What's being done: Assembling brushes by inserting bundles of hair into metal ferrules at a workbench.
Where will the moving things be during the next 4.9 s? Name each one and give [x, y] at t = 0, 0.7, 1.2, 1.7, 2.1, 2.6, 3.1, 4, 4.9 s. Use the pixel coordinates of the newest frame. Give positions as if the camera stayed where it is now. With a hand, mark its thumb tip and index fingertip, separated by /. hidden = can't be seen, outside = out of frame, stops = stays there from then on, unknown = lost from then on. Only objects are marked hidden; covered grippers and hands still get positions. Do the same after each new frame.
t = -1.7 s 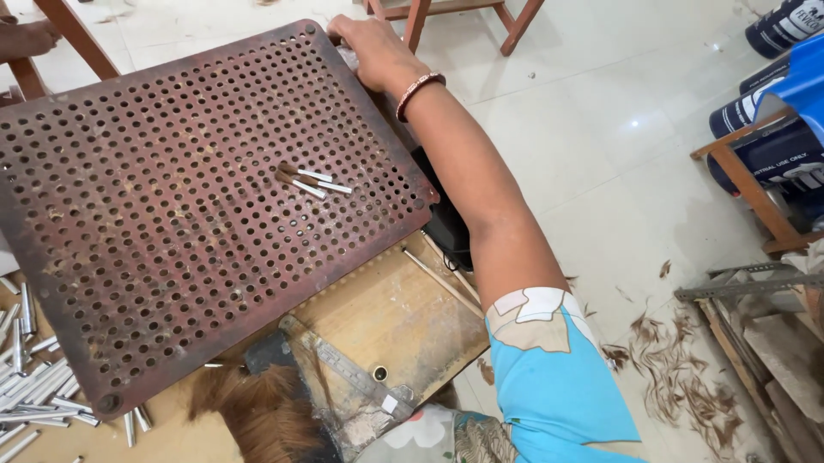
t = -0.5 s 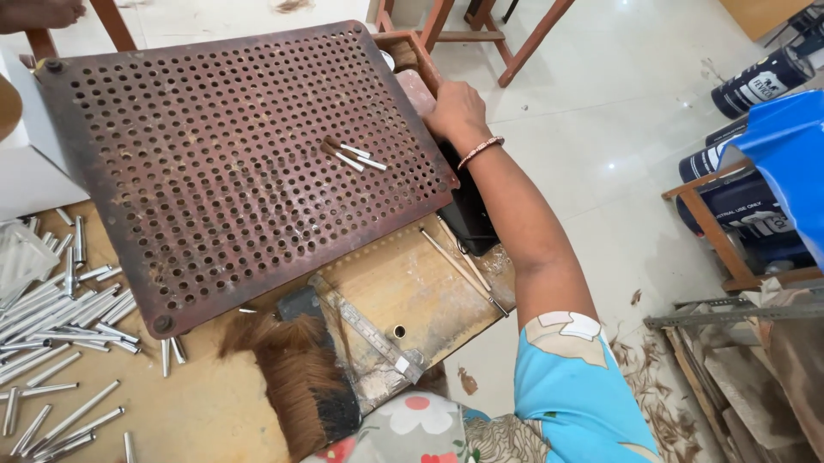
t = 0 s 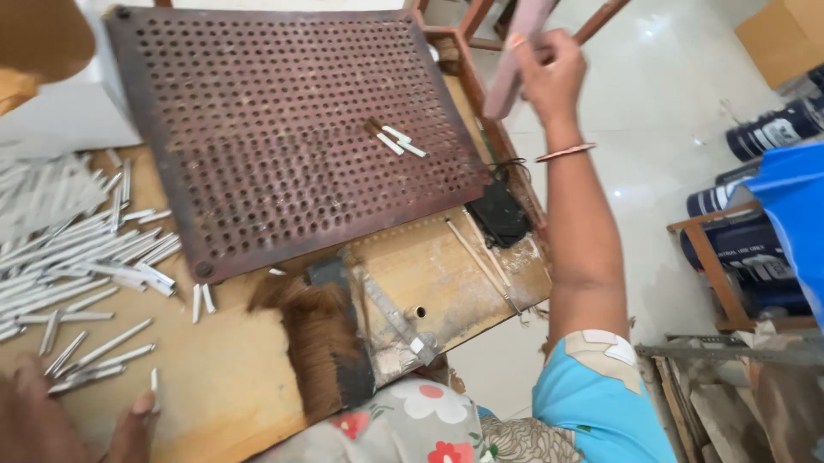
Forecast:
pink rectangular stone block: [518, 51] outside outside outside outside outside stops
left hand: [140, 404]/[34, 367] [192, 447]/[119, 414] outside outside outside outside [45, 459]/outside [351, 413]/[325, 292] [358, 387]/[320, 273]
right hand: [517, 41]/[534, 53] outside outside/[86, 385] outside/[15, 340] [14, 375]/[22, 348] [44, 393]/[21, 334] [284, 455]/[310, 355] [352, 360]/[353, 296] [433, 368]/[429, 366]

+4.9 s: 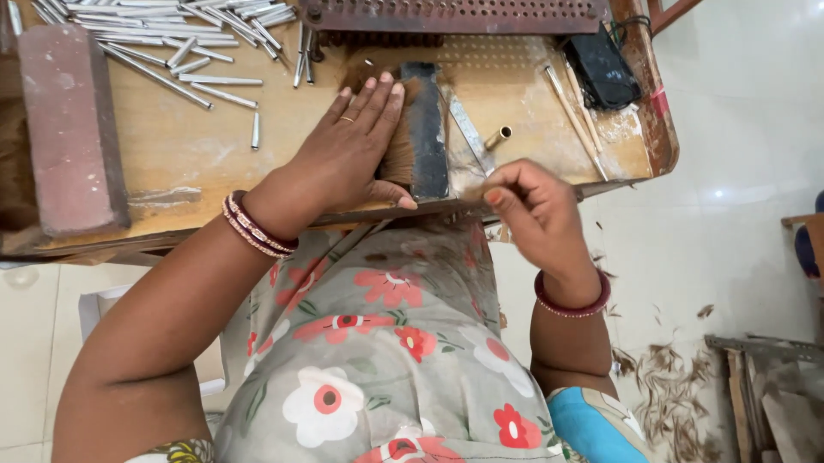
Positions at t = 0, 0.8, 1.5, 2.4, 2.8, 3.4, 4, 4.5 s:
perforated red-brown rack: [453, 10] [453, 10] [453, 10] outside outside [428, 10] stops
left hand: [408, 212]/[396, 87] [420, 227]/[413, 113] [398, 221]/[385, 92] [397, 223]/[380, 94] [398, 221]/[381, 91] [344, 98]/[348, 66] [308, 105]/[338, 69] [300, 137]/[345, 90]
right hand: [488, 190]/[484, 190] [373, 259]/[374, 252] [506, 229]/[511, 213] [455, 60]/[449, 44] [454, 81]/[455, 52] [373, 179]/[371, 116] [485, 121]/[438, 74] [377, 210]/[385, 154]

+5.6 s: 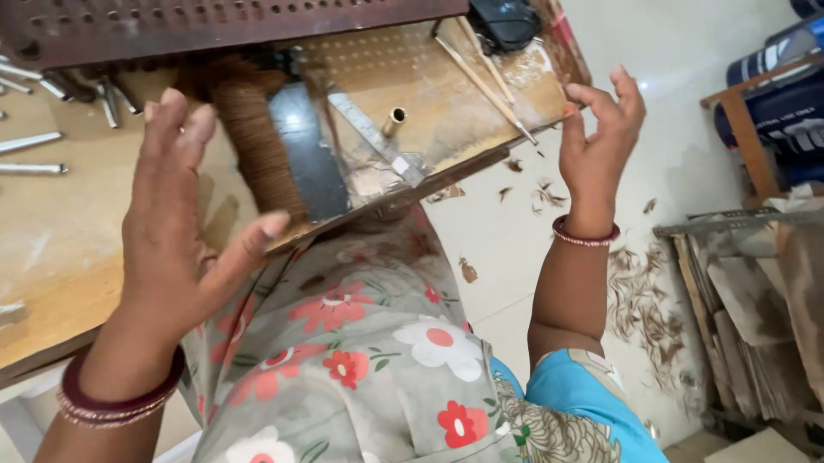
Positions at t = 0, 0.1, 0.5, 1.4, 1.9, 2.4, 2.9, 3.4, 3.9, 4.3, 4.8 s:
black mobile phone: [502, 18] [502, 18] [502, 18] outside outside stops
left hand: [271, 217]/[191, 112] [296, 240]/[237, 125] [303, 244]/[249, 138] [291, 227]/[223, 131] [291, 227]/[229, 137] [287, 230]/[225, 146] [280, 228]/[220, 147] [268, 220]/[206, 146] [270, 221]/[213, 147] [270, 216]/[212, 143] [245, 202]/[193, 145]
right hand: [574, 105]/[581, 89] [558, 98]/[563, 75] [523, 78]/[523, 54] [481, 14]/outside [498, 52]/[506, 41] outside [517, 65]/[524, 59] [535, 11]/[531, 7] [514, 46]/[506, 40] [541, 61]/[528, 58] [528, 68]/[541, 65]

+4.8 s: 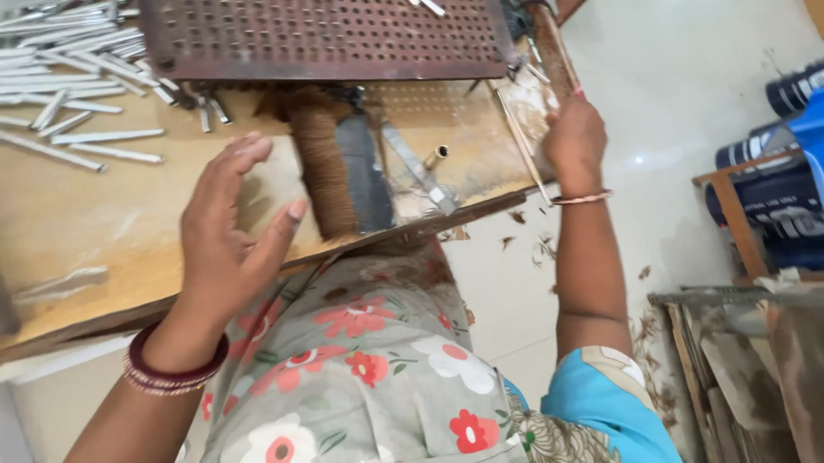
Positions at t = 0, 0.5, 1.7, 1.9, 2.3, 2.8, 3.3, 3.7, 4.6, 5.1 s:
small tuft of brown hair: hidden hidden [351, 240] [331, 226] [325, 213] [356, 217] [353, 232] [354, 214] hidden hidden
left hand: [296, 201]/[264, 146] [266, 180]/[250, 141] [281, 239]/[257, 163] [264, 216]/[212, 160] [317, 228]/[308, 206] [310, 228]/[294, 204] [347, 239]/[340, 246] [342, 215]/[336, 228] [421, 175]/[433, 101] [379, 153]/[388, 93]
right hand: [549, 119]/[561, 118] [323, 136]/[336, 127] [344, 234]/[347, 223] [331, 224]/[332, 218] [332, 208]/[344, 207] [364, 219]/[379, 211] [359, 247]/[368, 225] [389, 223]/[411, 191] [443, 148]/[442, 152] [414, 214]/[438, 134]

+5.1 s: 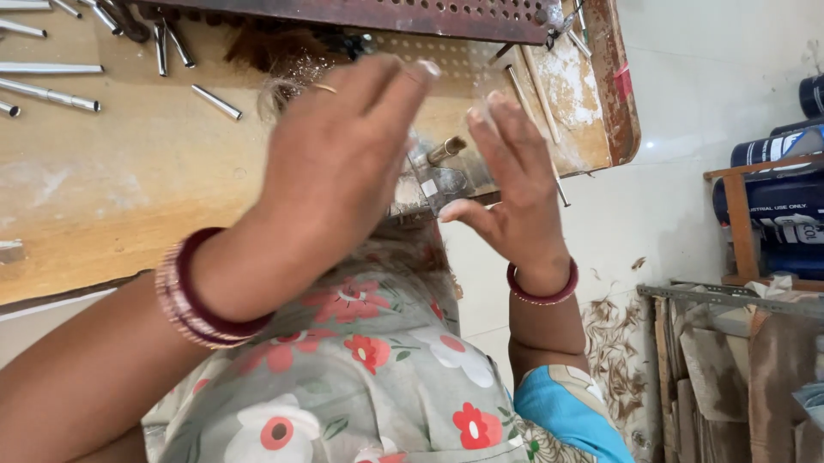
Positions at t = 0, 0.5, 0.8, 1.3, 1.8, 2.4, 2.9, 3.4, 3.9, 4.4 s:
short silver ferrule: [216, 102] [216, 102] [216, 102] [216, 102] [216, 102] [216, 102] [216, 102] [216, 102] [291, 162] [372, 228]
small tuft of brown hair: hidden hidden hidden hidden hidden [456, 165] [446, 213] [434, 223] [435, 205] [407, 220]
brass tube mould: [447, 150] [453, 141] [458, 147] [445, 144] [441, 147] [414, 156] stops
left hand: [400, 136]/[421, 66] [237, 89]/[209, 83] [254, 90]/[250, 94] [264, 307]/[253, 275] [327, 209]/[310, 193] [394, 195]/[384, 157] [425, 209]/[416, 217] [362, 182]/[353, 178] [263, 166]/[266, 132] [361, 232]/[363, 209]
right hand: [433, 207]/[468, 117] [432, 150]/[454, 134] [433, 148]/[454, 138] [425, 148]/[452, 140] [431, 149]/[456, 135] [480, 159]/[474, 156] [456, 236]/[452, 199] [446, 222]/[452, 204] [450, 207]/[450, 191] [430, 222]/[421, 208]

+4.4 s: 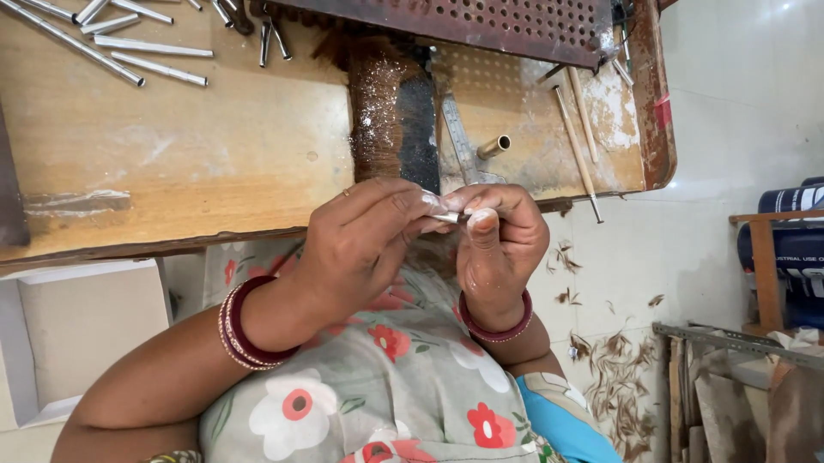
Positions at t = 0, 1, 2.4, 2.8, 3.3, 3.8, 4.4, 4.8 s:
short silver ferrule: [440, 216] [440, 226] [382, 160] [383, 173] [411, 194] [441, 227] [426, 235] [431, 253]
wooden push rod with metal tip: [577, 152] [577, 152] [506, 224] [453, 223] [550, 131] stops
left hand: [420, 223]/[429, 201] [421, 225]/[427, 210] [373, 166]/[379, 157] [386, 177]/[390, 171] [419, 205]/[412, 201] [433, 222]/[430, 204] [415, 201]/[413, 210] [446, 241]/[441, 230]
right hand: [488, 221]/[476, 209] [474, 251]/[487, 211] [510, 219]/[520, 216] [463, 225]/[478, 221] [530, 168]/[542, 153] [445, 245]/[449, 223] [440, 253]/[447, 238] [440, 264]/[452, 258]

